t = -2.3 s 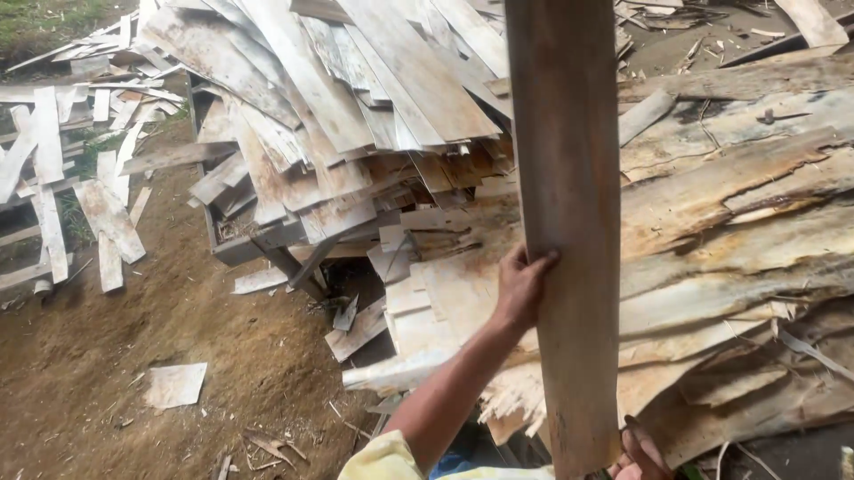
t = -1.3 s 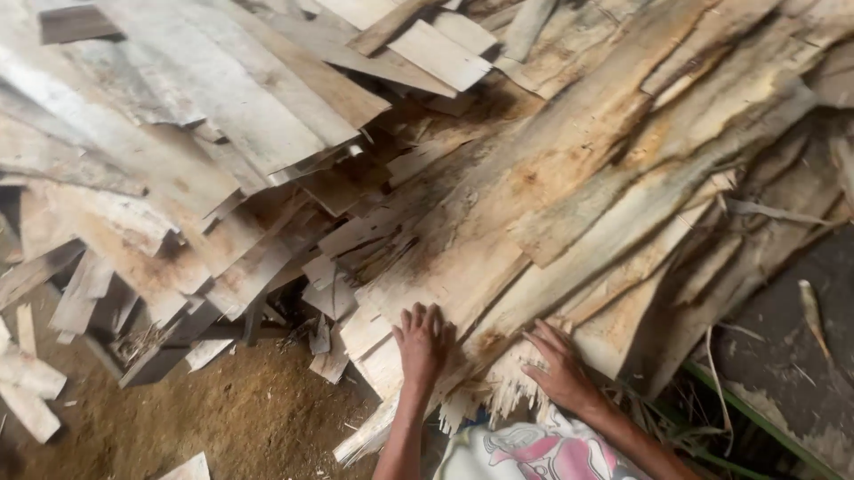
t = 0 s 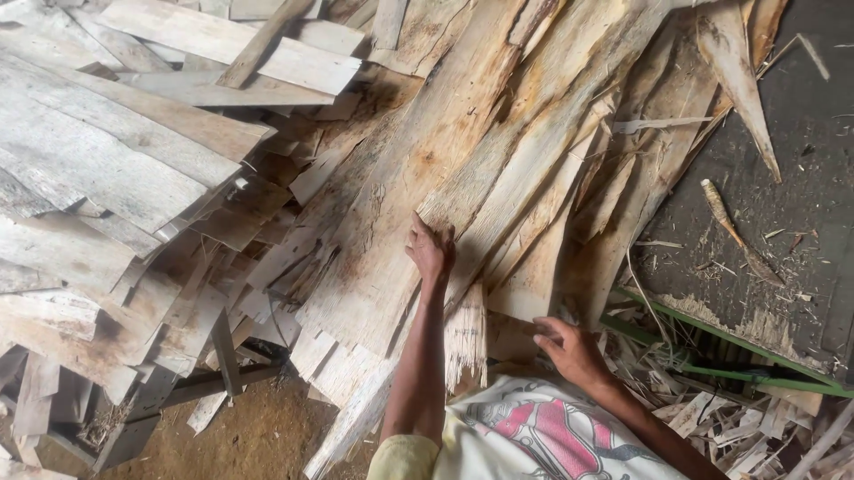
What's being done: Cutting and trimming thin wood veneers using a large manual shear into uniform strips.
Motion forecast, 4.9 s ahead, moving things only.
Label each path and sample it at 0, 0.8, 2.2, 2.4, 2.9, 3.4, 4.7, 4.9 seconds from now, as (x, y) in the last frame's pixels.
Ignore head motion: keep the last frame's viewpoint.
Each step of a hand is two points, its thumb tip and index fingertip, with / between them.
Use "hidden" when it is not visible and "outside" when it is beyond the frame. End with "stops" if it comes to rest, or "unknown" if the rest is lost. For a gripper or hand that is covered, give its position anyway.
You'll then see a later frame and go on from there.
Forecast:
ragged yellow-stained veneer piece: (523, 113) (562, 75) (628, 159) (664, 158) (772, 272) (764, 281) outside outside
left hand: (451, 230)/(409, 211) (437, 227)/(440, 233) (584, 196)/(568, 184) (588, 204)/(582, 183) (550, 218)/(544, 201) (581, 251)/(576, 248) (804, 302)/(794, 298) (802, 299)/(792, 296)
right hand: (537, 337)/(537, 320) (555, 317)/(557, 301) (636, 400)/(629, 362) (703, 412)/(693, 364) outside (768, 397)/(824, 400) outside outside

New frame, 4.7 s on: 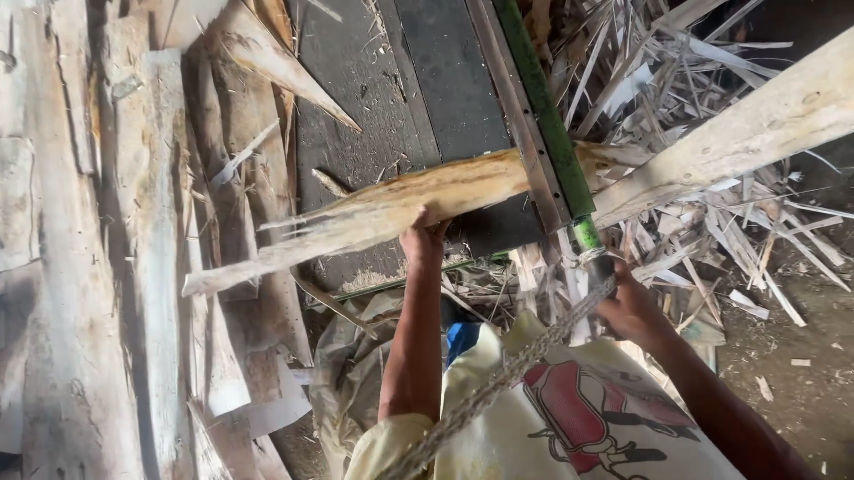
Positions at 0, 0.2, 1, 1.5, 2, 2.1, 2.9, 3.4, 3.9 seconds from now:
ragged yellow-stained veneer piece: (420, 200) (420, 192) (424, 191) (419, 176) (405, 161) (395, 172) (470, 127) (479, 119) (429, 138)
green shear blade lever with handle: (536, 113) (568, 115) (547, 121) (553, 123) (522, 127) (522, 129) (547, 109) (536, 127) (518, 116)
left hand: (421, 209)/(424, 204) (427, 201)/(429, 199) (427, 194)/(423, 193) (439, 179)/(433, 182) (429, 162)/(426, 170) (428, 165)/(422, 170) (470, 191)/(455, 165) (480, 175)/(468, 150) (428, 194)/(419, 174)
right hand: (595, 297)/(599, 266) (616, 296)/(627, 251) (605, 297)/(611, 259) (606, 296)/(614, 266) (575, 296)/(582, 273) (572, 298)/(583, 274) (602, 285)/(607, 255) (581, 297)/(590, 270) (574, 295)/(587, 271)

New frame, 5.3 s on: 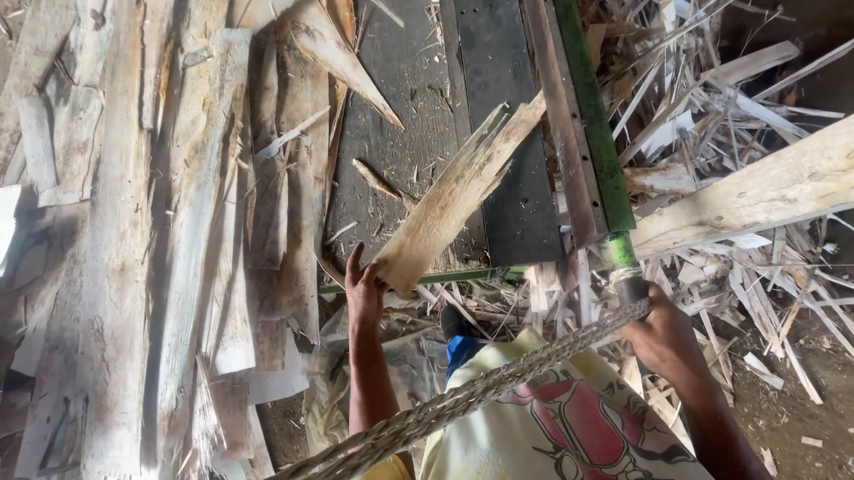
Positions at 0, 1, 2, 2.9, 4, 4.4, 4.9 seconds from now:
ragged yellow-stained veneer piece: (454, 197) (483, 167) (502, 191) (516, 165) (475, 233) hidden hidden
green shear blade lever with handle: (587, 127) (560, 120) (566, 125) (561, 146) (555, 107) (552, 130) (567, 164)
left hand: (379, 264)/(361, 243) (399, 168)/(405, 160) (492, 224)/(492, 227) (510, 198)/(501, 194) (454, 283)/(454, 268) (213, 299)/(191, 298) (468, 389)/(464, 383)
right hand: (622, 314)/(633, 288) (591, 299)/(593, 288) (592, 309)/(607, 285) (581, 313)/(601, 292) (584, 315)/(595, 304) (585, 310)/(589, 302) (604, 300)/(595, 295)

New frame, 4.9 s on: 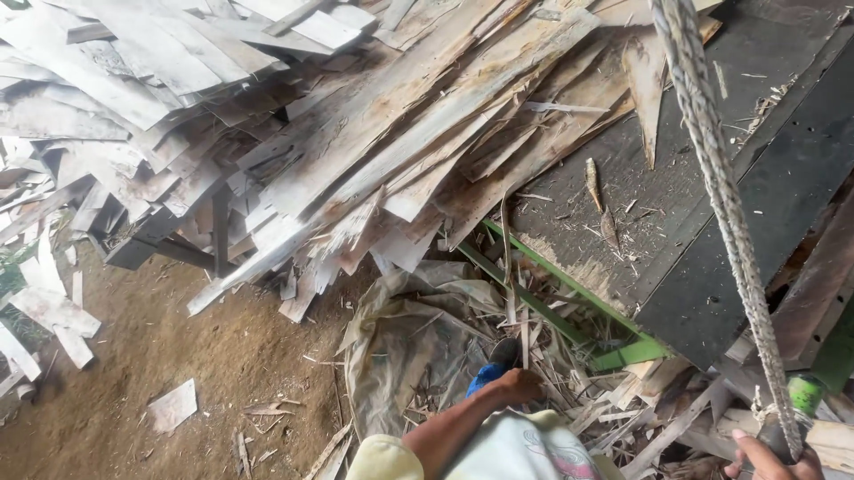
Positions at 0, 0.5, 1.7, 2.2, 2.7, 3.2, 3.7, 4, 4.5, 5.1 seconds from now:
green shear blade lever with handle: (830, 307) outside outside (845, 268) stops
bunch of veneer offcuts: hidden hidden (795, 372) (795, 372) (795, 372) outside outside outside outside outside
left hand: (545, 393)/(543, 388) (499, 428)/(499, 414) (605, 371)/(607, 366) (791, 276)/(783, 251) (781, 268)/(778, 242) (762, 263)/(774, 237) (779, 269)/(775, 238) (791, 275)/(776, 238) (807, 285)/(790, 249) outside
right hand: (743, 449)/(737, 438) (751, 440)/(759, 450) (803, 428)/(815, 411) (731, 385)/(745, 392) (724, 347)/(731, 362) (805, 327)/(804, 325) (843, 343)/outside (808, 343)/outside (727, 446)/(726, 441) outside

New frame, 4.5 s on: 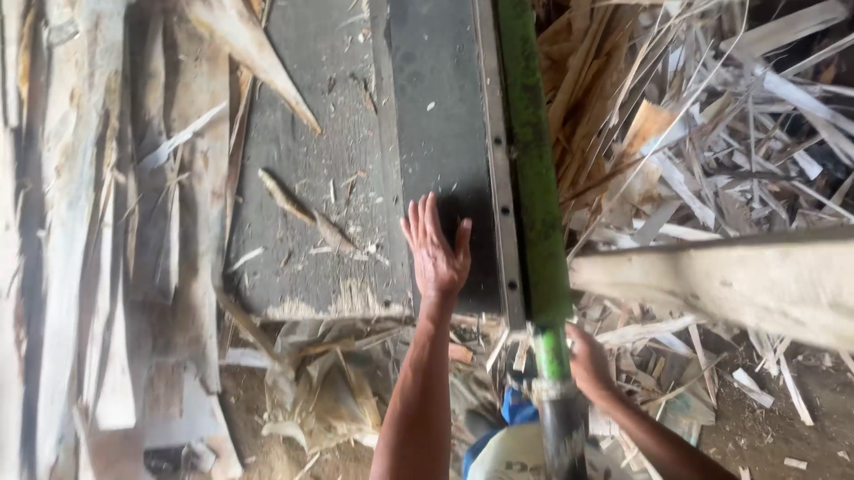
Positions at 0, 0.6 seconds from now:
left hand: (467, 223)/(428, 196) outside
right hand: (563, 339)/(562, 331) (708, 408)/(714, 394)

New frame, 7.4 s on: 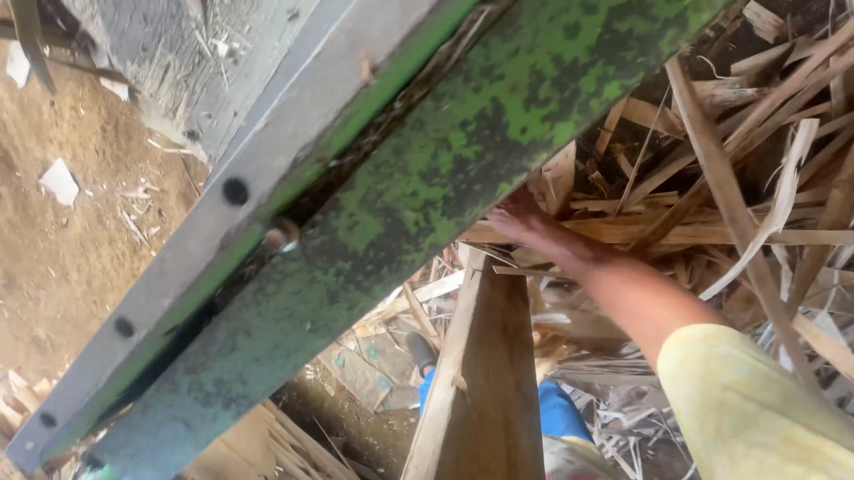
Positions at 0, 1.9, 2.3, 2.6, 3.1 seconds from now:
bunch of veneer offcuts: (640, 200) outside outside stops
right hand: (494, 200)/(490, 203) outside outside outside outside

